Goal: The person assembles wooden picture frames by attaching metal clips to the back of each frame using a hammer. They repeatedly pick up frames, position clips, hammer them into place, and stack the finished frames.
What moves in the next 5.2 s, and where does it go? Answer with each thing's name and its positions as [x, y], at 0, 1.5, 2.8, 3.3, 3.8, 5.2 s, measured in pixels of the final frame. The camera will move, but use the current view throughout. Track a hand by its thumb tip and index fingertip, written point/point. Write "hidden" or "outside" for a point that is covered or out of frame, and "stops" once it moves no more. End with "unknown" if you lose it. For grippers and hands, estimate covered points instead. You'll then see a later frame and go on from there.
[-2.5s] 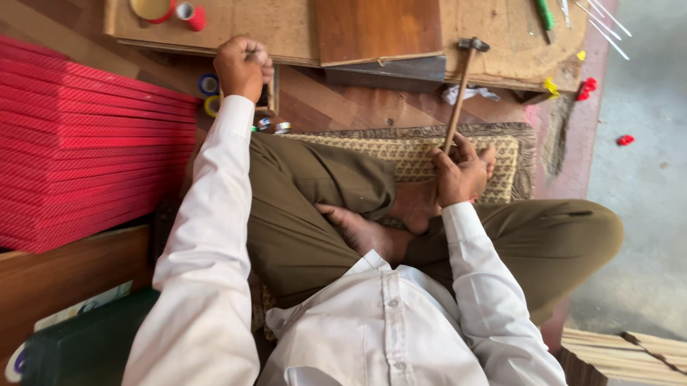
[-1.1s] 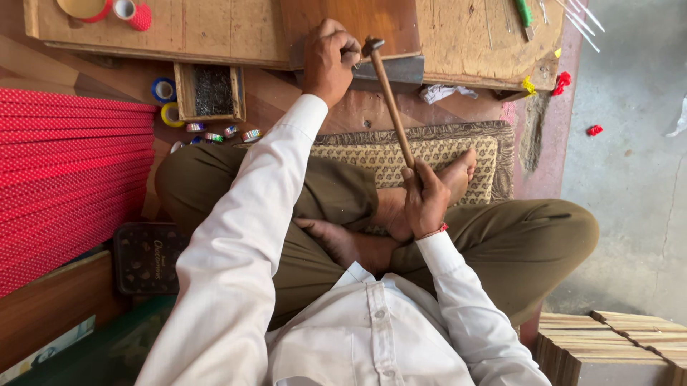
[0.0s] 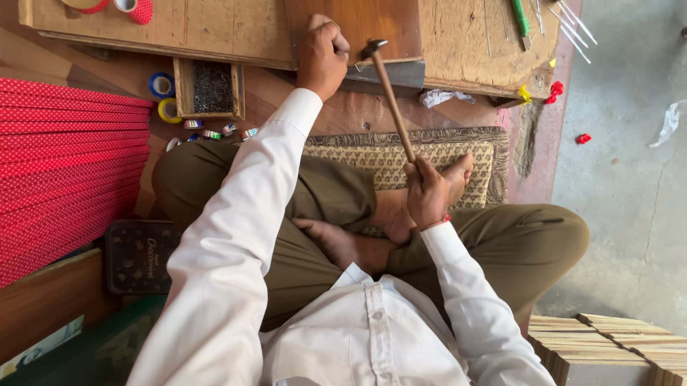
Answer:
wooden-handled hammer: [394, 112] [447, 114] [441, 113] [431, 126] stops
brown-backed wooden picture frame: [352, 16] outside outside hidden hidden hidden
grey-backed wooden frame with red picture: hidden hidden [611, 275] [611, 275] outside [679, 385]
left hand: [340, 50]/[338, 50] [333, 80]/[349, 74] outside [321, 130]/[324, 116] [295, 110]/[298, 98] [311, 113]/[310, 100]
right hand: [413, 161]/[419, 152] [430, 149]/[423, 145] [422, 150]/[421, 142] [531, 200]/[555, 193] [581, 357]/outside outside

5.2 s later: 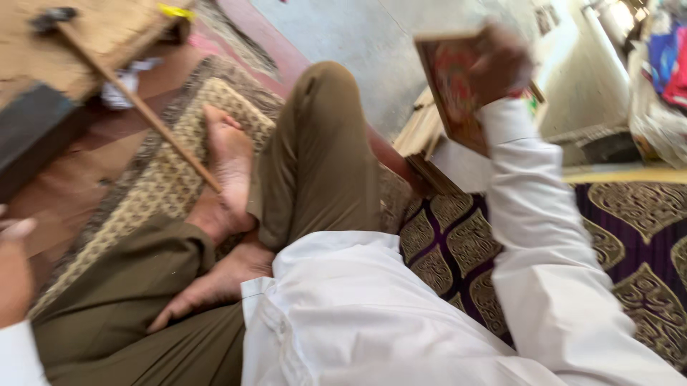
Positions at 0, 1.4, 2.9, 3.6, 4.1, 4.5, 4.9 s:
grey-backed wooden frame with red picture: [464, 91] outside outside outside outside outside outside
left hand: [32, 227]/[11, 219] [68, 228]/[44, 230] outside outside outside outside outside
right hand: [481, 44]/[483, 43] outside outside outside outside outside outside

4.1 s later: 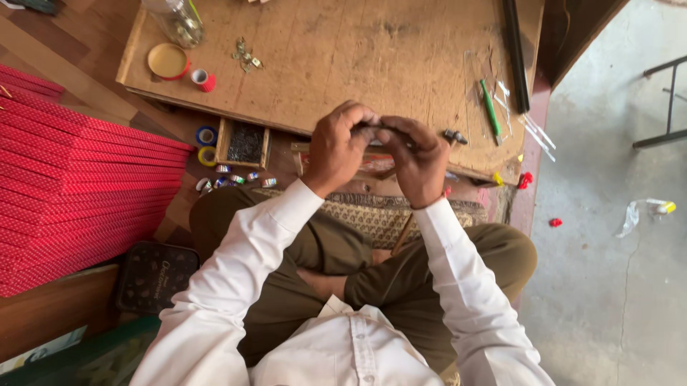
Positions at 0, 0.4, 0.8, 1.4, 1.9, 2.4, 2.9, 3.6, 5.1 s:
wooden-handled hammer: [411, 217] [411, 217] [411, 217] [411, 217] [411, 217] [411, 217] [411, 217] [411, 217] [424, 186]
grey-backed wooden frame with red picture: [360, 161] [371, 160] [364, 156] [364, 153] [363, 151] [361, 150] [365, 147] [364, 147] [399, 79]
small metal hanger clip: [368, 125] [404, 123] [404, 117] [386, 126] [375, 126] [368, 122] [373, 114] [375, 110] hidden
left hand: [375, 127]/[372, 121] [358, 150]/[359, 140] [353, 144]/[362, 135] [357, 137]/[355, 140] [358, 132]/[354, 139] [358, 131]/[356, 132] [356, 127]/[359, 123] [356, 122]/[358, 121] [362, 89]/[376, 86]
right hand: [381, 135]/[386, 120] [408, 114]/[406, 111] [405, 122]/[405, 105] [390, 123]/[386, 116] [381, 124]/[377, 119] [386, 123]/[377, 122] [383, 111]/[372, 109] [382, 108]/[371, 107] [416, 195]/[412, 193]

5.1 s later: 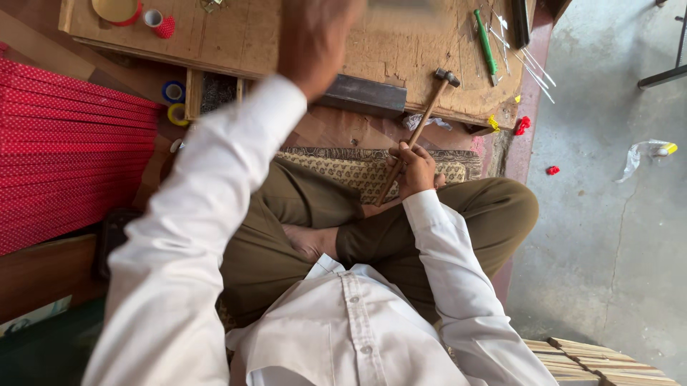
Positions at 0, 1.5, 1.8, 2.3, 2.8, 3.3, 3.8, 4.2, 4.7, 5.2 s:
wooden-handled hammer: [414, 135] [412, 143] [405, 151] [380, 163] [408, 149] [406, 148] [409, 139] [370, 130] [373, 122] [366, 124]
grey-backed wooden frame with red picture: [381, 9] [339, 46] stops
left hand: [338, 20]/[354, 15] [224, 106]/[222, 100] [223, 106]/[219, 99] [212, 93]/[206, 89] [244, 82]/[248, 78] [333, 78]/[335, 79] [338, 82]/[338, 82] [342, 85]/[341, 84] [343, 82]/[341, 85] [329, 78]/[331, 76]
right hand: [405, 145]/[402, 143] [398, 145]/[399, 147] [392, 155]/[389, 159] [375, 172]/[368, 168] [405, 152]/[396, 150] [400, 164]/[389, 165] [397, 167]/[386, 167] [371, 176]/[377, 168] [379, 175]/[388, 163] [379, 168]/[385, 157]

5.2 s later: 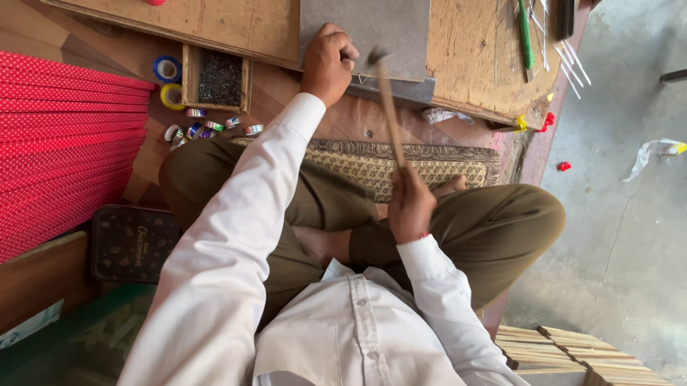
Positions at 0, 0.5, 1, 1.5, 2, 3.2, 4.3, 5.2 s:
wooden-handled hammer: [391, 120] [412, 116] [401, 124] [443, 134] [440, 133] [430, 180] stops
grey-backed wooden frame with red picture: [365, 26] [364, 32] [364, 18] outside [369, 29] outside hidden hidden
wooden frame with red two-deity picture: hidden hidden hidden hidden hidden hidden outside [436, 85]
left hand: [347, 59]/[349, 58] [347, 60]/[349, 59] [345, 65]/[350, 61] [357, 79]/[355, 78] [326, 99]/[349, 69] [345, 94]/[345, 57] [279, 107]/[277, 99] [364, 73]/[373, 36]
right hand: [402, 170]/[408, 157] [409, 171]/[420, 157] [404, 165]/[401, 159] [419, 148]/[409, 145] [413, 146]/[406, 145] [443, 157]/[476, 138] outside [492, 157]/[500, 152]

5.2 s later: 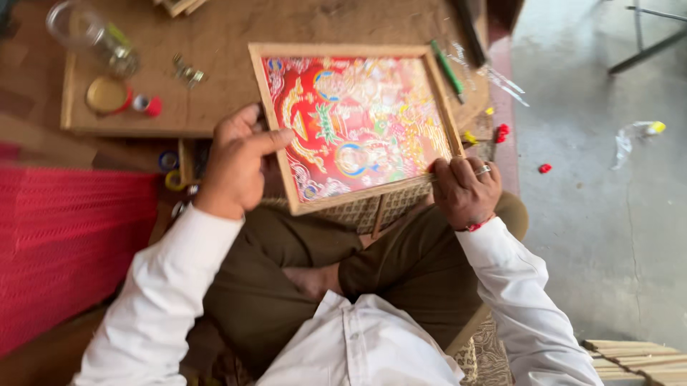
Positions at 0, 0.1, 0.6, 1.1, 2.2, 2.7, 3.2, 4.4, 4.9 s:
wooden frame with red two-deity picture: [356, 123] [333, 114] [321, 146] [300, 144] [317, 137] [316, 138] [309, 138] [319, 129] [319, 130]
small metal hanger clip: hidden hidden hidden hidden [332, 92] [335, 95] [324, 104] [320, 89] [318, 91]
left hand: [288, 127]/[292, 101] [260, 124]/[267, 93] [318, 119]/[331, 109] [176, 106]/[173, 95] [336, 90]/[330, 84] [302, 114]/[303, 103] [305, 116]/[301, 114] [304, 102]/[301, 97] [301, 100]/[298, 102]
right hand: [433, 169]/[436, 163] [401, 185]/[405, 171] [362, 135]/[370, 103] [332, 134]/[328, 114] [341, 96]/[339, 83] [341, 94]/[337, 86] [332, 99]/[330, 98] [330, 79]/[319, 80] [329, 78]/[320, 81]

